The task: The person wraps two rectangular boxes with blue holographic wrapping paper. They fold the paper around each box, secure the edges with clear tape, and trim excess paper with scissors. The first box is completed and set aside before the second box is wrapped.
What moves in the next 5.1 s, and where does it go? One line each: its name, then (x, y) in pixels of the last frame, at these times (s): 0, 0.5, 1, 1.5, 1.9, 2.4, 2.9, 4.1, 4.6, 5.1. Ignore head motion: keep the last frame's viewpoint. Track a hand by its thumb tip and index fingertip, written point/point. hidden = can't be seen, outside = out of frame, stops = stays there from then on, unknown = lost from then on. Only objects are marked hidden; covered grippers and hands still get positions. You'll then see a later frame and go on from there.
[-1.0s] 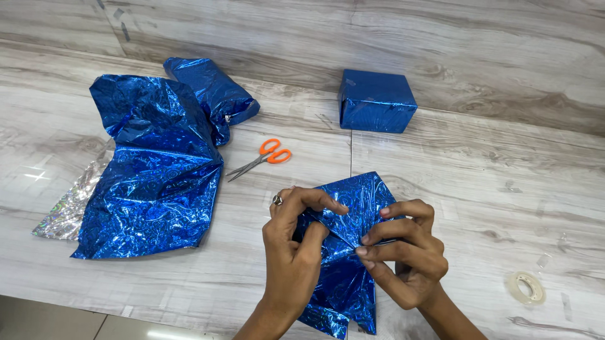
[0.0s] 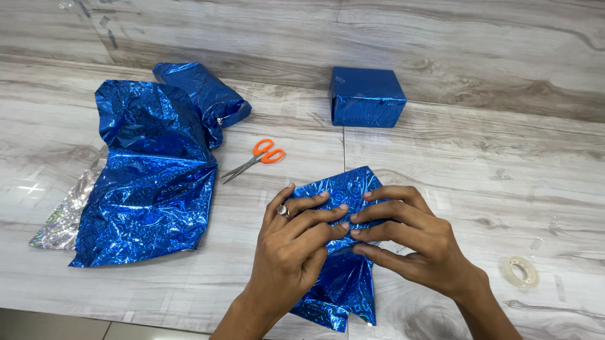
box partly wrapped in blue holographic paper: (337, 215) (336, 210) (362, 190) (398, 184) (394, 186) (394, 186) (393, 186) (401, 194) (399, 191) (397, 190)
small piece of clear tape: hidden hidden hidden (503, 214) (503, 214) (537, 227) (542, 233) (433, 249) (429, 220) (417, 217)
left hand: (325, 237)/(344, 232) (346, 254)/(350, 204) (363, 230)/(371, 200) (398, 220)/(407, 195) (396, 220)/(405, 195) (397, 218)/(404, 192) (391, 221)/(398, 195) (400, 232)/(413, 208) (398, 223)/(407, 210) (407, 235)/(408, 220)
right hand: (359, 252)/(361, 236) (354, 249)/(357, 233) (461, 191)/(466, 178) (508, 220)/(506, 212) (505, 215)/(502, 209) (550, 230)/(544, 224) (552, 235)/(551, 230) (441, 266)/(449, 249) (442, 221)/(459, 212) (431, 214)/(452, 198)

